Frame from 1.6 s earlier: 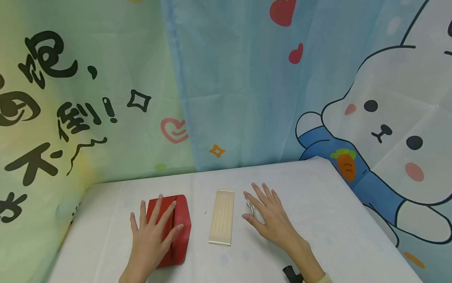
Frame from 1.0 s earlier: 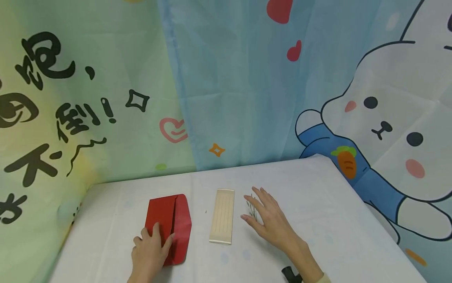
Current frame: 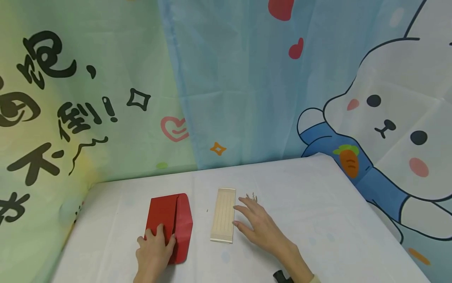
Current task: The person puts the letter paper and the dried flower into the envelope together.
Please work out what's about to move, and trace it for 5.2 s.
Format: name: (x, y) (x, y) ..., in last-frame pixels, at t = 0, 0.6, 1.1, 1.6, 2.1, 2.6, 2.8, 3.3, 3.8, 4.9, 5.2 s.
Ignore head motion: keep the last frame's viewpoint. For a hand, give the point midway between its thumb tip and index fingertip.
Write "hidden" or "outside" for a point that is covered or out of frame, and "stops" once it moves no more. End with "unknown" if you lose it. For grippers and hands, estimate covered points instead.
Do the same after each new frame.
left hand: (179, 230) (179, 230) (179, 231) (179, 230) (179, 230) (180, 231) (180, 230) (180, 230) (180, 230) (187, 238) (188, 238)
right hand: (243, 213) (232, 219) (224, 222) (216, 226) (213, 228) (207, 231) (206, 233) (198, 237) (194, 243) stops

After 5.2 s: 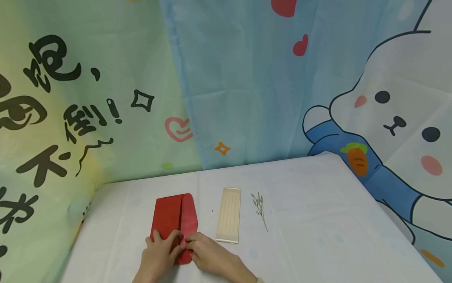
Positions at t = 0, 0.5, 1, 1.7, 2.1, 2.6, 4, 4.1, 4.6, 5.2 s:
right hand: (198, 245) (199, 246) (199, 247) (198, 247) (197, 247) (197, 246) (235, 214) (235, 214) (237, 220) (239, 213)

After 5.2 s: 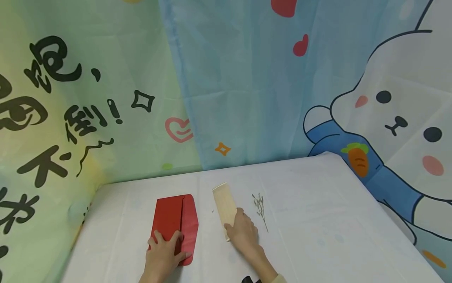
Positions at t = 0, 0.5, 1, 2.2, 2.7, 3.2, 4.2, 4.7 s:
folded beige letter paper: (227, 212) (226, 214) (221, 213) (200, 226) (195, 225) (188, 225) (182, 227) (180, 228)
right hand: (240, 214) (242, 212) (237, 213) (216, 228) (212, 226) (204, 229) (196, 231) (195, 231)

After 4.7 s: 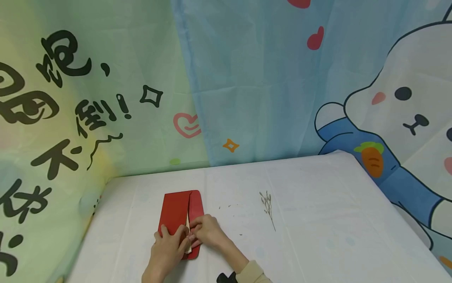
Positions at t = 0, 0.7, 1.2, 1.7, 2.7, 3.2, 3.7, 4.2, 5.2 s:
right hand: (202, 228) (201, 230) (212, 224) (222, 211) (254, 197) (270, 197) (274, 202) (275, 204) (271, 200)

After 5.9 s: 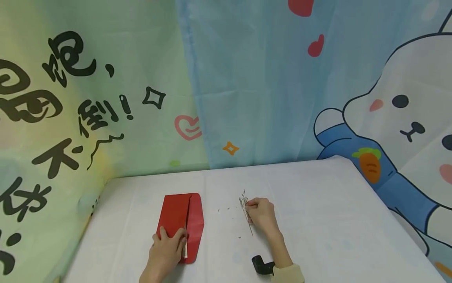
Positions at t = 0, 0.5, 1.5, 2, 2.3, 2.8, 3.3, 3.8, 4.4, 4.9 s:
dried flower sprig: (246, 209) (236, 212) (213, 217) (205, 220) (201, 221) (197, 222) (195, 223) (191, 224) (189, 224) (188, 226)
right hand: (256, 204) (246, 207) (222, 213) (215, 216) (212, 218) (209, 219) (207, 220) (204, 222) (201, 224) (200, 226)

